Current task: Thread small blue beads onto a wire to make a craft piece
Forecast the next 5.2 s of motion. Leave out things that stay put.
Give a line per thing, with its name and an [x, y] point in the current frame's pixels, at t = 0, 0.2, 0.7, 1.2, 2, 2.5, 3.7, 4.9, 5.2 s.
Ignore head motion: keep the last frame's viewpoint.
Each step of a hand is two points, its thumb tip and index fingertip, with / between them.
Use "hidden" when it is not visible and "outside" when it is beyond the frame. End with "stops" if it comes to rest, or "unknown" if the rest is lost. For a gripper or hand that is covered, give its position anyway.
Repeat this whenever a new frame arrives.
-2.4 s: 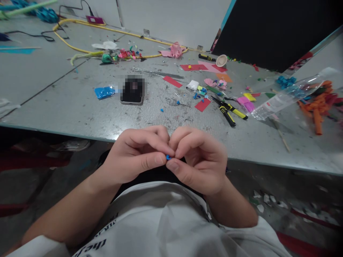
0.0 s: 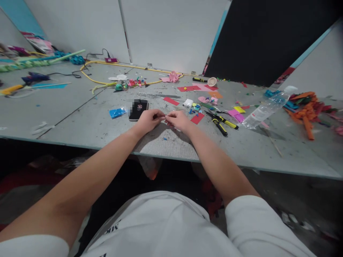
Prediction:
left hand: [164, 118]/[164, 119] [164, 118]/[164, 119] [163, 119]/[165, 119] [163, 121]/[162, 122] [163, 117]/[163, 118] [164, 117]/[162, 119] [166, 118]/[162, 121] [165, 141]/[168, 141] [167, 134]/[168, 134]

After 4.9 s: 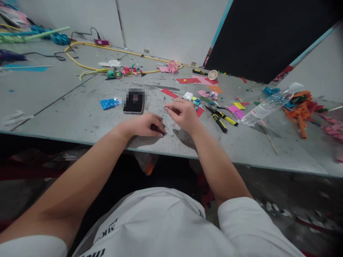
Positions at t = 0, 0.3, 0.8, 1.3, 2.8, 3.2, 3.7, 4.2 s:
small blue bead: [163, 134] [163, 131] [161, 125] [163, 127] [165, 129] stops
left hand: [163, 137]/[166, 136] [165, 130]/[166, 129] [161, 125]/[162, 123] [163, 128]/[163, 128] [163, 130]/[166, 130] [163, 130]/[167, 130] [165, 130]/[166, 128] [165, 129]/[164, 129]
right hand: [166, 109]/[164, 111] [169, 105]/[167, 108] [162, 125]/[161, 128] [163, 128]/[161, 130] [166, 128]/[168, 135] [167, 128]/[168, 135] [167, 127]/[167, 134] [167, 129]/[164, 131]

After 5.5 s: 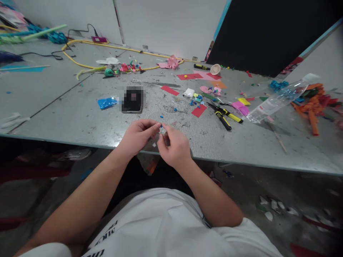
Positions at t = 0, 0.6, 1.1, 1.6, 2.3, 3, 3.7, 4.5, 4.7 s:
small blue bead: [161, 126] [160, 124] [161, 126] [165, 126] [169, 127] stops
left hand: [164, 125]/[160, 132] [163, 125]/[160, 131] [164, 126]/[161, 130] [169, 126]/[162, 130] [160, 116]/[161, 117] [167, 110]/[163, 113] [169, 111]/[166, 114] [167, 113]/[161, 115] [167, 113]/[158, 117]
right hand: [161, 136]/[160, 125] [162, 136]/[159, 125] [166, 127]/[163, 121] [171, 107]/[174, 111] [170, 110]/[173, 114] [165, 111]/[166, 112] [166, 109]/[167, 113] [174, 102]/[175, 104] [171, 105]/[174, 108]

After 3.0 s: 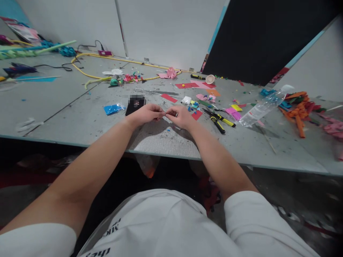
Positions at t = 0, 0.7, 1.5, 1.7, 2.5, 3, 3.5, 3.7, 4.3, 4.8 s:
left hand: [167, 116]/[163, 118] [169, 116]/[165, 119] [166, 118]/[162, 120] [166, 118]/[159, 122] [131, 105]/[127, 105] [135, 111]/[129, 110] unknown
right hand: [165, 116]/[166, 117] [166, 115]/[167, 118] [173, 109]/[174, 110] [170, 111]/[173, 113] [170, 113]/[173, 115] [169, 115]/[172, 116] [168, 112]/[171, 114] [169, 107]/[173, 113] [168, 107]/[167, 109] [168, 108]/[166, 110]

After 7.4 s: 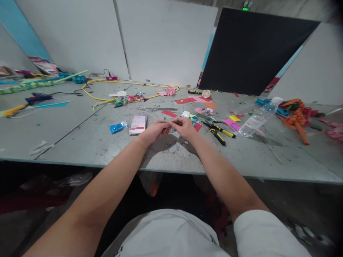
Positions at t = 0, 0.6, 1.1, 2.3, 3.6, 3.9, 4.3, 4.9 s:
small blue bead: hidden hidden hidden hidden [171, 144] [173, 128] [167, 119] [170, 122]
left hand: [173, 126]/[170, 127] [172, 126]/[170, 127] [173, 126]/[170, 127] [174, 138]/[171, 138] [170, 145]/[171, 145] [174, 130]/[172, 129] [169, 120]/[168, 118] [170, 122]/[170, 121]
right hand: [168, 123]/[170, 125] [170, 123]/[171, 126] [169, 124]/[171, 126] [174, 117]/[176, 119] [174, 119]/[173, 120] [180, 111]/[178, 117] [173, 119]/[173, 126] [173, 123]/[172, 128]

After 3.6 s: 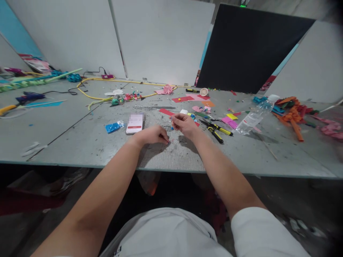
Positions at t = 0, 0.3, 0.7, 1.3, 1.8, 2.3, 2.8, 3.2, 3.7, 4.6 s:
small blue bead: [169, 143] [171, 127] [164, 118] stops
left hand: [167, 144]/[169, 144] [172, 128]/[170, 128] [166, 119]/[165, 116] [167, 120]/[167, 120] [166, 120]/[167, 120] [165, 119]/[166, 119] [165, 119]/[166, 119] [166, 120]/[166, 121] stops
right hand: [171, 117]/[171, 119] [177, 109]/[175, 116] [170, 118]/[170, 124] [170, 121]/[169, 127] [169, 122]/[167, 128] [167, 122]/[166, 127] [168, 121]/[167, 126] [168, 121]/[167, 126] [168, 121]/[168, 128] [167, 122]/[170, 130]

